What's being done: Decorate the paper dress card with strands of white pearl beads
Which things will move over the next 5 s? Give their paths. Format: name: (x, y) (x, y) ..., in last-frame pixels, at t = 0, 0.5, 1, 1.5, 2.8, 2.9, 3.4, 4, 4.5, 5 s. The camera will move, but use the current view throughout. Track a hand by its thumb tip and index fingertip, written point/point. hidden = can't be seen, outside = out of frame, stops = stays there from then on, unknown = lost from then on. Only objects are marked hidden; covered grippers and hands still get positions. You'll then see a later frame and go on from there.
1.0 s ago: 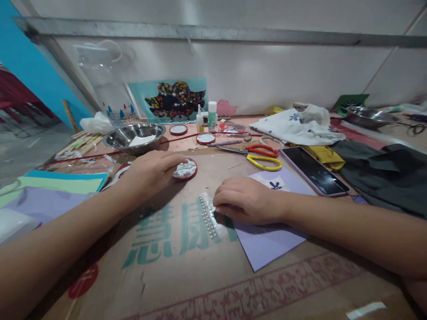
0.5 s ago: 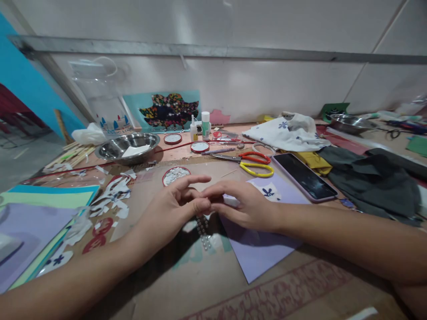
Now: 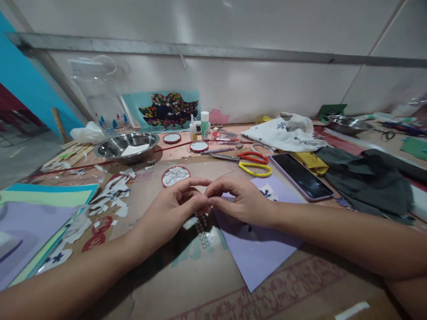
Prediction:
left hand: (211, 195)/(212, 186) (213, 198)/(211, 202) (213, 199)/(211, 204) (210, 203)/(207, 209) (212, 199)/(213, 207) (211, 200)/(213, 206) (208, 201)/(212, 208) (206, 202)/(210, 212) (206, 203)/(210, 213) (213, 203)/(213, 208)
right hand: (207, 200)/(205, 201) (211, 197)/(208, 196) (211, 202)/(210, 201) (209, 206)/(210, 203) (213, 202)/(212, 203) (214, 201)/(212, 203) (216, 198)/(211, 199) (216, 201)/(211, 202) (213, 204)/(209, 203) (213, 200)/(211, 199)

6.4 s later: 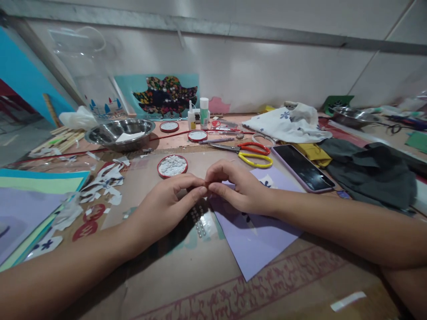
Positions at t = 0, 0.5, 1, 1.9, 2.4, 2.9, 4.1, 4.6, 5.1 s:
left hand: (208, 190)/(212, 197) (205, 193)/(205, 203) (203, 194)/(200, 204) (208, 191)/(209, 201) (203, 192)/(201, 203) (202, 192)/(201, 203) (206, 185)/(211, 185) (155, 138)/(153, 159) (149, 142)/(148, 137)
right hand: (211, 188)/(208, 186) (211, 188)/(207, 190) (207, 196)/(204, 191) (210, 189)/(207, 188) (206, 198)/(205, 190) (208, 196)/(206, 189) (211, 179)/(206, 179) stops

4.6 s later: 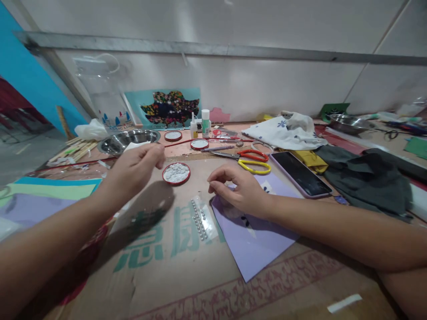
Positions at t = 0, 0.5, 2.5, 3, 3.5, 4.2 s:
left hand: (162, 148)/(160, 167) (155, 151)/(154, 146) (159, 164)/(155, 170) (188, 204)/(184, 207) (193, 202)/(194, 202) (198, 200)/(199, 207)
right hand: (212, 184)/(210, 183) (211, 185)/(209, 185) (208, 202)/(204, 202) (208, 201)/(204, 201) (207, 197)/(204, 200) (202, 203)/(203, 206)

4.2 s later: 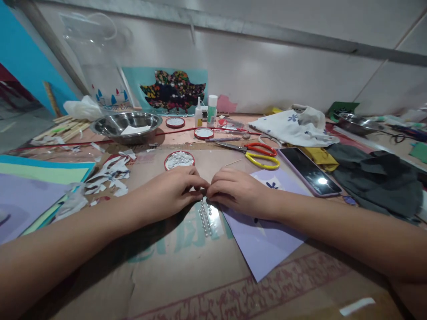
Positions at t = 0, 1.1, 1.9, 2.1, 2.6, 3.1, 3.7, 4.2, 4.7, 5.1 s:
left hand: (203, 193)/(204, 200) (202, 194)/(204, 198) (200, 194)/(204, 193) (201, 198)/(204, 200) (206, 200)/(204, 200) (201, 180)/(200, 185) (176, 162)/(177, 168) (178, 166)/(174, 170) (179, 159)/(173, 163) (192, 163)/(192, 162)
right hand: (208, 197)/(208, 200) (209, 203)/(206, 204) (216, 201)/(213, 206) (217, 202)/(213, 207) (217, 203)/(210, 206) (216, 212)/(214, 213) (220, 194)/(211, 197) stops

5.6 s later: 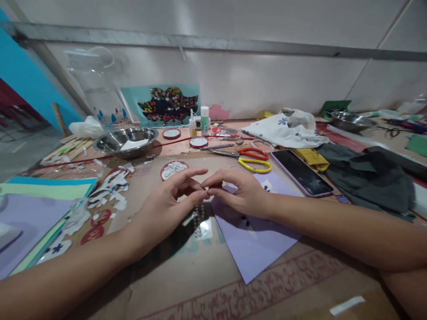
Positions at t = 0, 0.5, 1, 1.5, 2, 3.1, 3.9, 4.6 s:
left hand: (207, 192)/(208, 173) (206, 190)/(202, 192) (209, 190)/(210, 200) (197, 178)/(193, 184) (181, 163)/(180, 154) (209, 198)/(203, 203) (204, 197)/(203, 204) (202, 198)/(202, 206)
right hand: (207, 191)/(204, 190) (209, 193)/(207, 192) (210, 193)/(207, 192) (213, 191)/(212, 189) (212, 190)/(211, 189) (208, 198)/(209, 199) stops

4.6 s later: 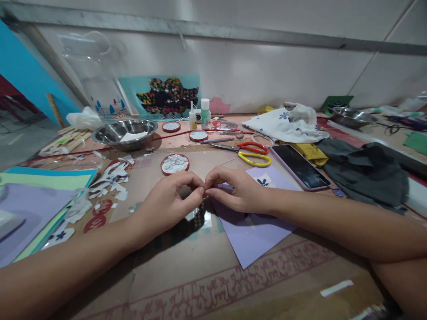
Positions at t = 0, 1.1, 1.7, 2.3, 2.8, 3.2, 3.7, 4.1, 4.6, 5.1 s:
left hand: (202, 190)/(202, 197) (210, 187)/(209, 192) (204, 190)/(201, 196) (202, 194)/(201, 199) (204, 187)/(209, 194) (207, 186)/(209, 193) (203, 189)/(203, 199) (206, 185)/(209, 192) (204, 188)/(204, 198) (200, 189)/(197, 200)

